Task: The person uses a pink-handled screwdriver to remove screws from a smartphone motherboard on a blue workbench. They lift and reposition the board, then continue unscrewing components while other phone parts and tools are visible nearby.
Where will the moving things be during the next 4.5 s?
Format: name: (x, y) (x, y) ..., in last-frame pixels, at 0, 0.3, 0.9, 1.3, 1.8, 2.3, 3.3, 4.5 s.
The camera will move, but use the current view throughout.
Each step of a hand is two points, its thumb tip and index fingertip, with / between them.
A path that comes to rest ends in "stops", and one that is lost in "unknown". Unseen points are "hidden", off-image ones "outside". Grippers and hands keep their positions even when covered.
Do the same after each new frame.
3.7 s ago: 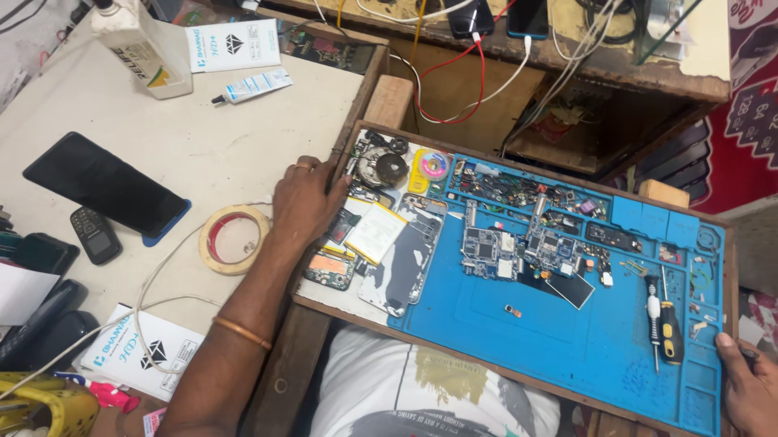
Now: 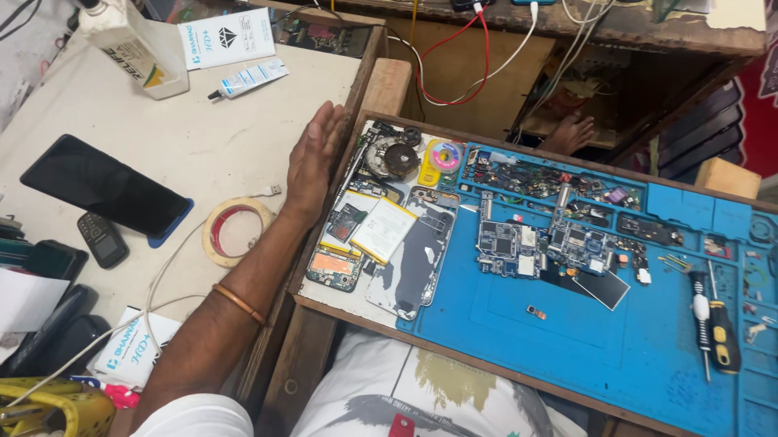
pink and black screwdriver: hidden hidden hidden hidden hidden hidden (548, 293) (562, 332)
blue motherboard with two silver shields: (507, 248) (507, 248) (507, 248) (507, 248) (507, 248) (507, 248) (495, 285) (502, 277)
left hand: (311, 128)/(328, 108) (364, 167)/(357, 136) (487, 343)/(488, 312) (483, 347)/(486, 320) (475, 348)/(481, 325) (475, 360)/(481, 326) (475, 324)/(475, 288) (481, 317)/(483, 283)

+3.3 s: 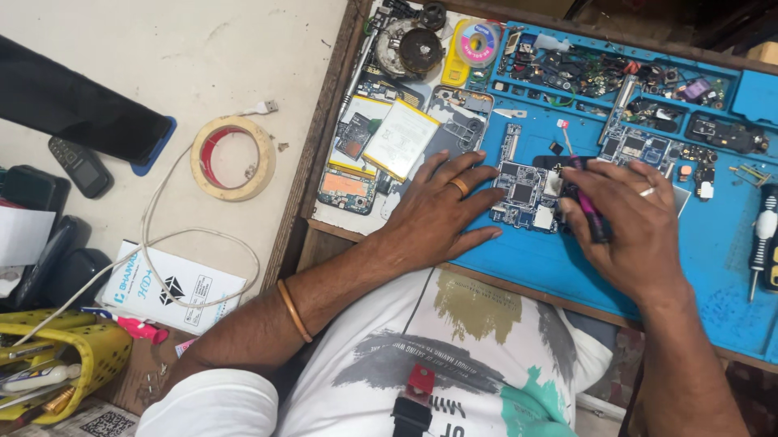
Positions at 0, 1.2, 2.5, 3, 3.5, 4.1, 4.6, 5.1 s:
pink and black screwdriver: (586, 204) (592, 246) (607, 255) (606, 250) (594, 241) (560, 239) (586, 224) (560, 233)
blue motherboard with two silver shields: (529, 197) (537, 187) (539, 196) (540, 195) (539, 194) (537, 193) (536, 187) (540, 184)
right hand: (559, 206)/(566, 177) (576, 237)/(578, 226) (579, 241)/(576, 240) (582, 237)/(582, 230) (570, 233)/(573, 222) (543, 233)/(541, 216) (562, 222)/(561, 203) (549, 231)/(547, 212)

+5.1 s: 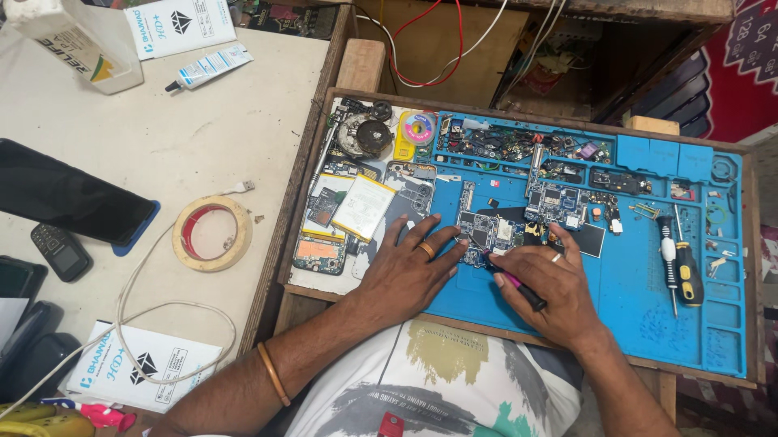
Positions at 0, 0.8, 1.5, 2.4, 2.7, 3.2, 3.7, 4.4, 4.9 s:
pink and black screwdriver: (512, 279) (519, 279) (542, 274) (578, 293) (551, 293) (547, 298) (544, 292) (541, 303) (536, 296)
right hand: (502, 279)/(497, 261) (506, 283)/(500, 266) (526, 275)/(521, 259) (554, 287)/(556, 283) (532, 292)/(530, 282) (527, 295)/(523, 288) (528, 294)/(525, 286) (522, 299)/(518, 289) (523, 298)/(518, 288)

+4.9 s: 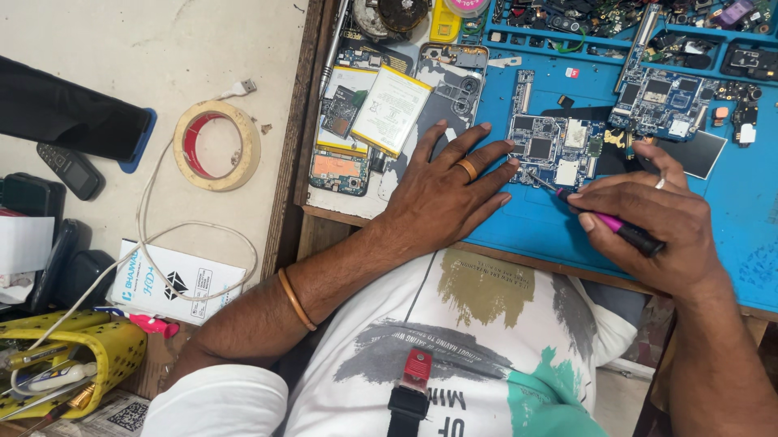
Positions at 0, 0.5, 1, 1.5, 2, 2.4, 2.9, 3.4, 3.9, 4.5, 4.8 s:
pink and black screwdriver: (604, 218) (619, 213) (627, 214) (625, 210) (658, 203) (677, 200) (665, 199) (662, 200) (657, 198) (648, 199) (638, 202)
left hand: (505, 201)/(511, 166) (504, 201)/(511, 166) (504, 200)/(510, 167) (503, 200)/(509, 168) (503, 201)/(511, 168) (503, 201)/(509, 169) (503, 202)/(509, 170) (504, 203)/(510, 171) (504, 203)/(511, 169) (506, 208)/(502, 187) (503, 205)/(502, 187)
right hand: (585, 219)/(581, 208) (596, 211)/(593, 201) (605, 209)/(603, 202) (602, 211)/(601, 202) (629, 198)/(629, 197) (640, 191)/(642, 189) (634, 190)/(636, 192) (631, 191)/(634, 191) (629, 194)/(631, 190) (624, 197)/(625, 186) (617, 198)/(618, 191)

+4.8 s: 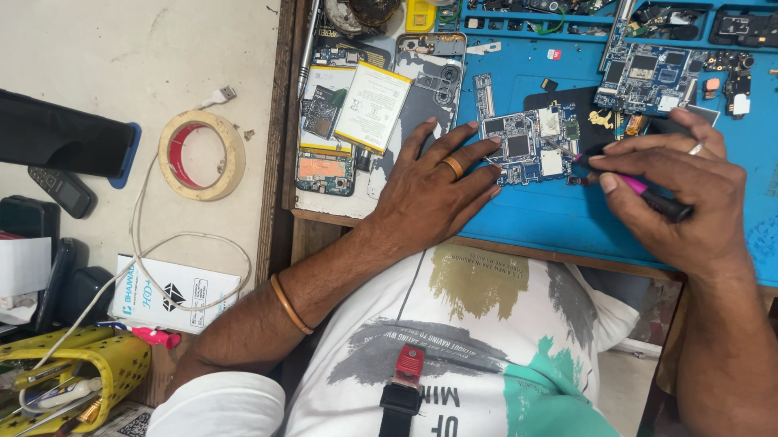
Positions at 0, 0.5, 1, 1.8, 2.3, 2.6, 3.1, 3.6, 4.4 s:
pink and black screwdriver: (631, 183) (658, 178) (651, 179) (616, 203) (661, 191) (642, 183) (638, 186) (642, 188) (626, 203)
right hand: (609, 181)/(610, 173) (623, 170)/(621, 170) (628, 172)/(629, 172) (595, 186)/(599, 184) (636, 177)/(642, 182) (623, 172)/(627, 174) (618, 172)/(623, 173) (624, 177)/(628, 177) (612, 194)/(614, 195)

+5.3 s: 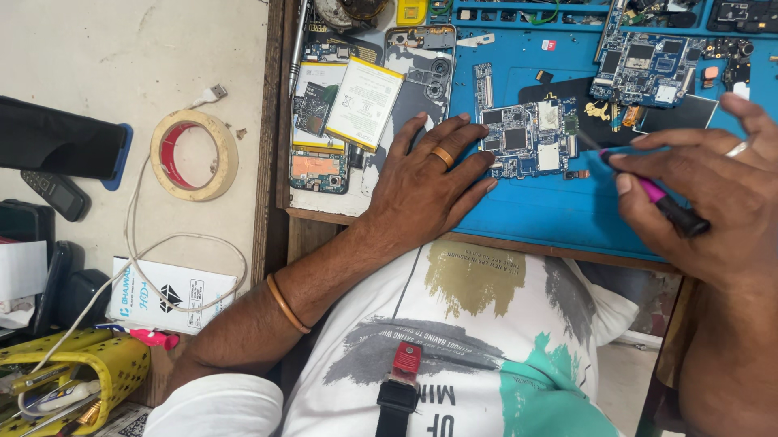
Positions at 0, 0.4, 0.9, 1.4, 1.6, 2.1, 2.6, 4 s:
pink and black screwdriver: (649, 189) (645, 184) (639, 185) (613, 193) (588, 188) (581, 179) (576, 197) (563, 201)
right hand: (621, 180)/(631, 182) (622, 173)/(629, 172) (616, 175)/(620, 174) (595, 183)/(596, 181) (572, 178)/(571, 172) (565, 171)/(563, 164) (561, 179)/(563, 173) (552, 183)/(550, 177)

